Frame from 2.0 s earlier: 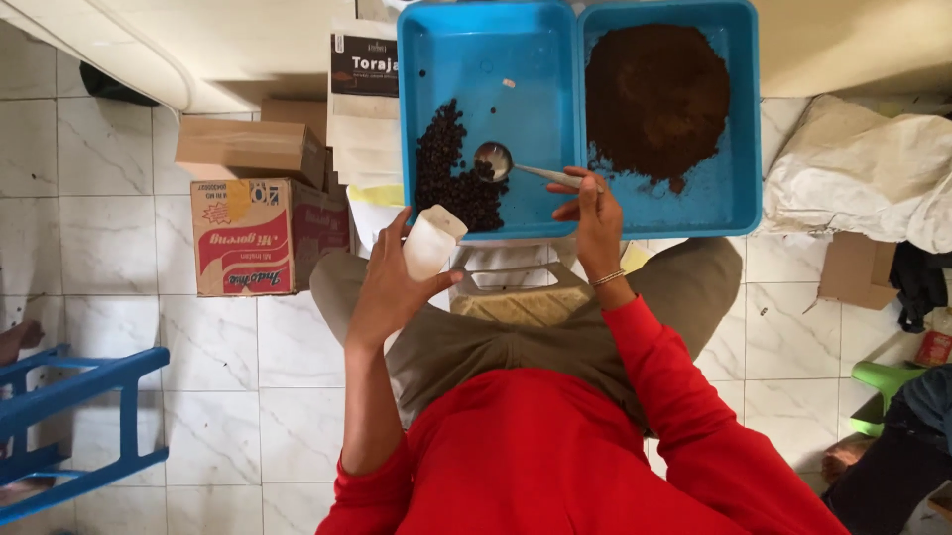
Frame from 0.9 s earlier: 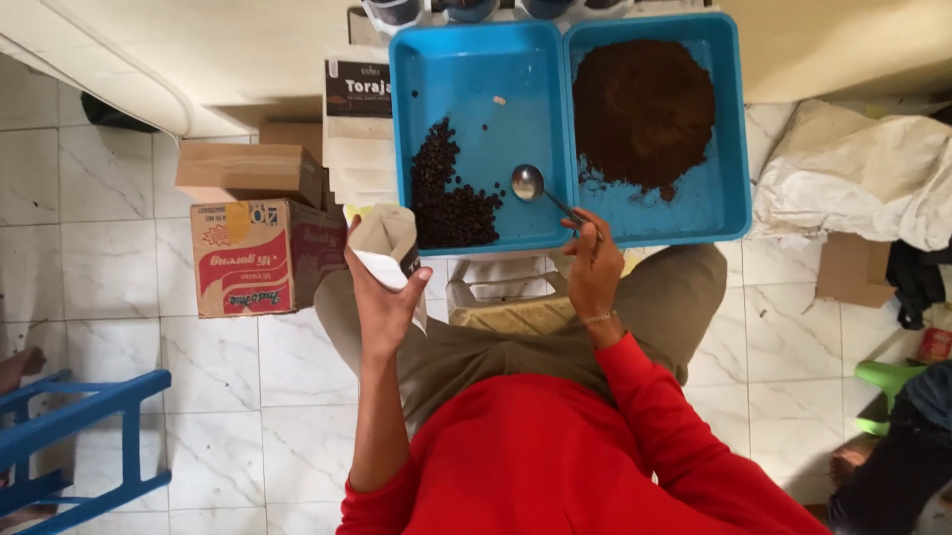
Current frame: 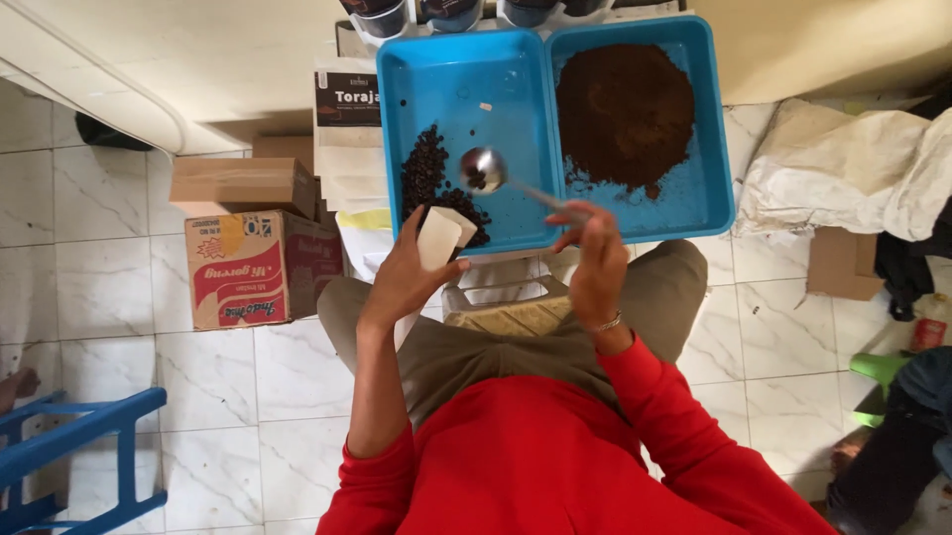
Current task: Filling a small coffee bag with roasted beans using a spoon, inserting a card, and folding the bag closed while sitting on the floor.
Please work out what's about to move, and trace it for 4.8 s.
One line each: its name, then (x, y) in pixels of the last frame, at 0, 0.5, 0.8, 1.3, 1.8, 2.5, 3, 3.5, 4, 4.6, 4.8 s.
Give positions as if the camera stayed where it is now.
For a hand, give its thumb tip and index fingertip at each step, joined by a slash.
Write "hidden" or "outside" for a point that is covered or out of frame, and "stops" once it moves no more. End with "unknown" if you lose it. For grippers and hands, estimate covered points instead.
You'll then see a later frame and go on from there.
metal spoon: (521, 187) (540, 178) (519, 201) (533, 200) (527, 212) (529, 197) (556, 165) (559, 168) (546, 200) (543, 199) (557, 177)
white and dark brown coffee pouch: (440, 247) (420, 242) (426, 243) (437, 243) (415, 233) (394, 255) (460, 249) (448, 243) (406, 262) (438, 250) (454, 243)
left hand: (475, 263)/(423, 206) (462, 251)/(394, 196) (471, 253)/(399, 203) (485, 248)/(407, 214) (461, 240)/(366, 202) (446, 270)/(371, 208) (480, 239)/(449, 210) (468, 241)/(418, 212) (434, 280)/(360, 249) (461, 250)/(419, 214) (478, 243)/(436, 207)
right hand: (597, 222)/(565, 207) (582, 206)/(564, 194) (559, 222)/(540, 211) (579, 232)/(558, 219) (588, 231)/(564, 223) (606, 197)/(575, 192) (634, 175)/(600, 168) (633, 206)/(598, 192) (586, 224)/(566, 216) (605, 217)/(581, 208) (629, 204)/(600, 192)

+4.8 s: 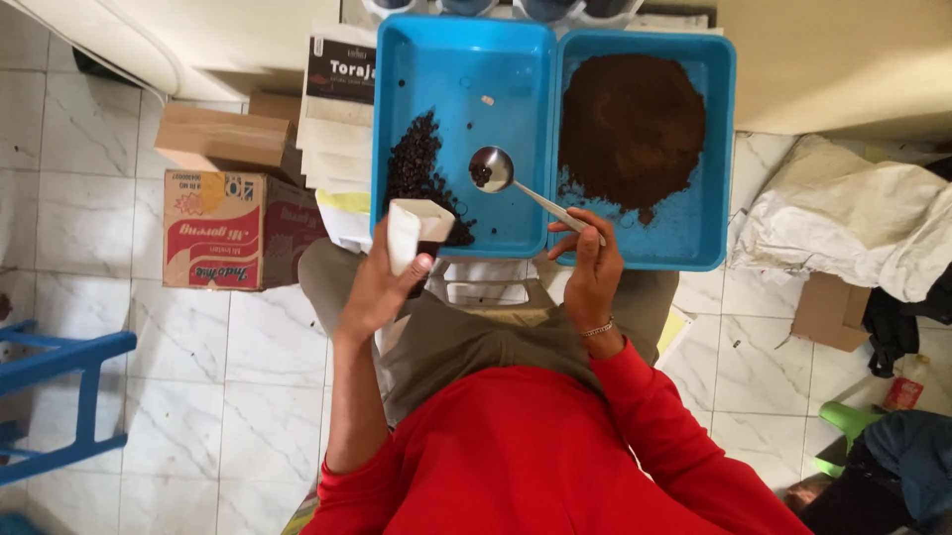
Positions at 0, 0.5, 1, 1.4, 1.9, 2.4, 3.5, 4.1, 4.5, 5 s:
metal spoon: (527, 192) (517, 181) (516, 234) (502, 229) (521, 188) (507, 194) (530, 185) (532, 197) (499, 236) (526, 189)
white and dark brown coffee pouch: (415, 245) (416, 227) (384, 239) (388, 240) (422, 243) (423, 230) (430, 238) (407, 231) (378, 237) (428, 239)
left hand: (437, 250)/(403, 205) (449, 244)/(397, 195) (413, 250)/(348, 221) (417, 250)/(356, 215) (452, 258)/(410, 207) (457, 244)/(402, 187) (458, 252)/(419, 202) (437, 246)/(383, 201) (409, 248)/(346, 214) (458, 248)/(417, 209)
right hand: (593, 230)/(568, 213) (602, 246)/(568, 224) (557, 255)/(541, 248) (557, 244)/(538, 236) (604, 221)/(574, 202) (600, 247)/(565, 224) (606, 219)/(579, 201) (585, 233)/(564, 219) (540, 250)/(523, 243) (599, 215)/(572, 200)

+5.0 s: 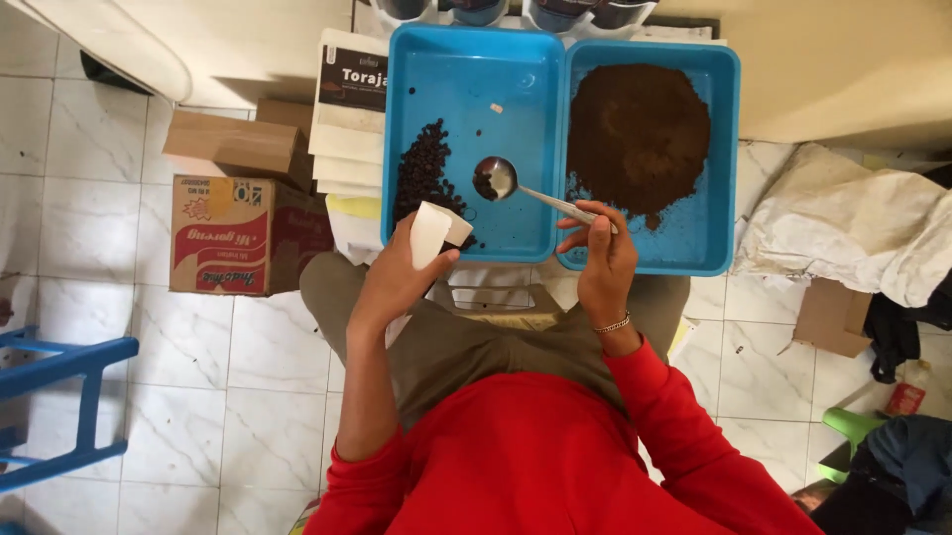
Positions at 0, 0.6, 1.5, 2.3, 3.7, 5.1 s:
metal spoon: (533, 193) (534, 192) (530, 192) (528, 216) (527, 147) (500, 162)
white and dark brown coffee pouch: (434, 242) (376, 240) (438, 245) (399, 254) (414, 231) (420, 249)
left hand: (464, 252)/(423, 213) (419, 244)/(340, 220) (466, 255)/(423, 209) (424, 255)/(358, 219) (443, 233)/(373, 181) (448, 238)/(404, 210)
right hand: (605, 219)/(578, 204) (593, 231)/(572, 215) (602, 226)/(575, 211) (591, 238)/(566, 227) (561, 165)/(544, 155) (559, 159)/(532, 158)

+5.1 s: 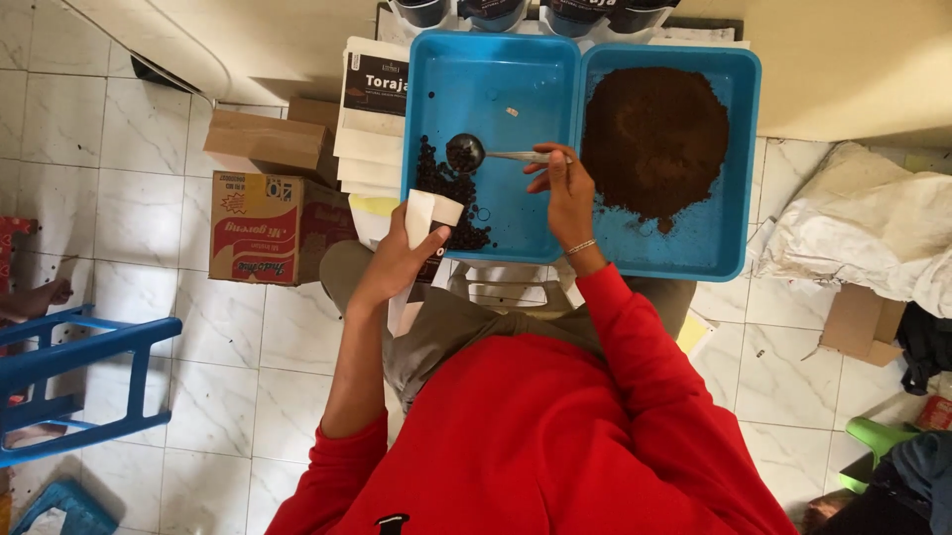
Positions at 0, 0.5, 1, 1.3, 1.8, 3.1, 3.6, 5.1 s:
metal spoon: (503, 155) (491, 177) (514, 138) (505, 134) (494, 177) (514, 172) (499, 185) (512, 196)
white and dark brown coffee pouch: (425, 238) (438, 229) (423, 231) (410, 235) (426, 243) (393, 226) (419, 235) (426, 247)
left hand: (451, 227)/(413, 200) (462, 214)/(424, 187) (437, 226)/(406, 189) (421, 233)/(389, 197) (444, 232)/(413, 202) (415, 216)/(364, 194) (434, 229)/(401, 195) (443, 239)/(415, 204)
right hand: (560, 152)/(535, 151) (562, 185)/(530, 182) (570, 153)/(547, 144) (547, 151)/(531, 143) (554, 174)/(531, 171) (548, 190)/(533, 182) (564, 190)/(538, 184) (586, 211)/(558, 201)

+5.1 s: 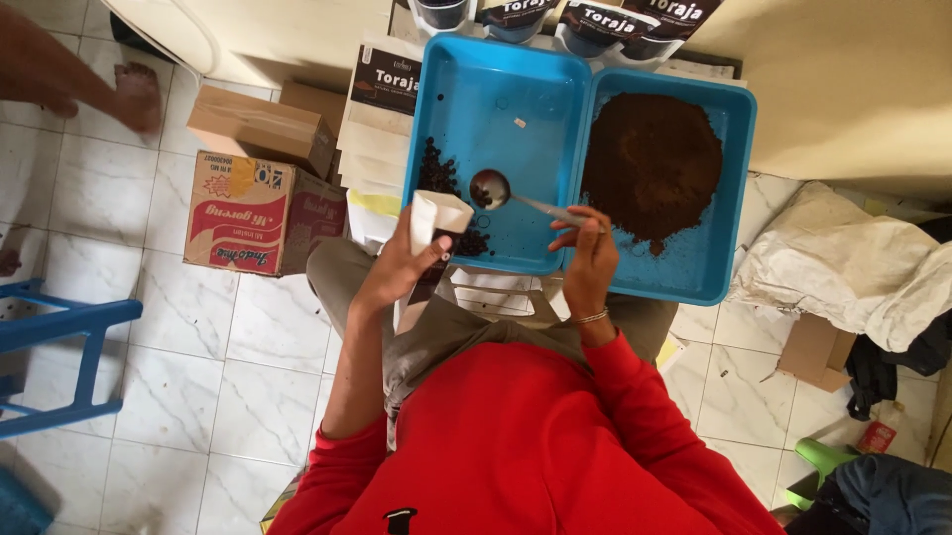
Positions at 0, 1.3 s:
metal spoon: (525, 201) (493, 229)
left hand: (454, 236)/(423, 199) (435, 240)/(407, 203)
right hand: (598, 221)/(568, 210) (539, 233)/(523, 230)

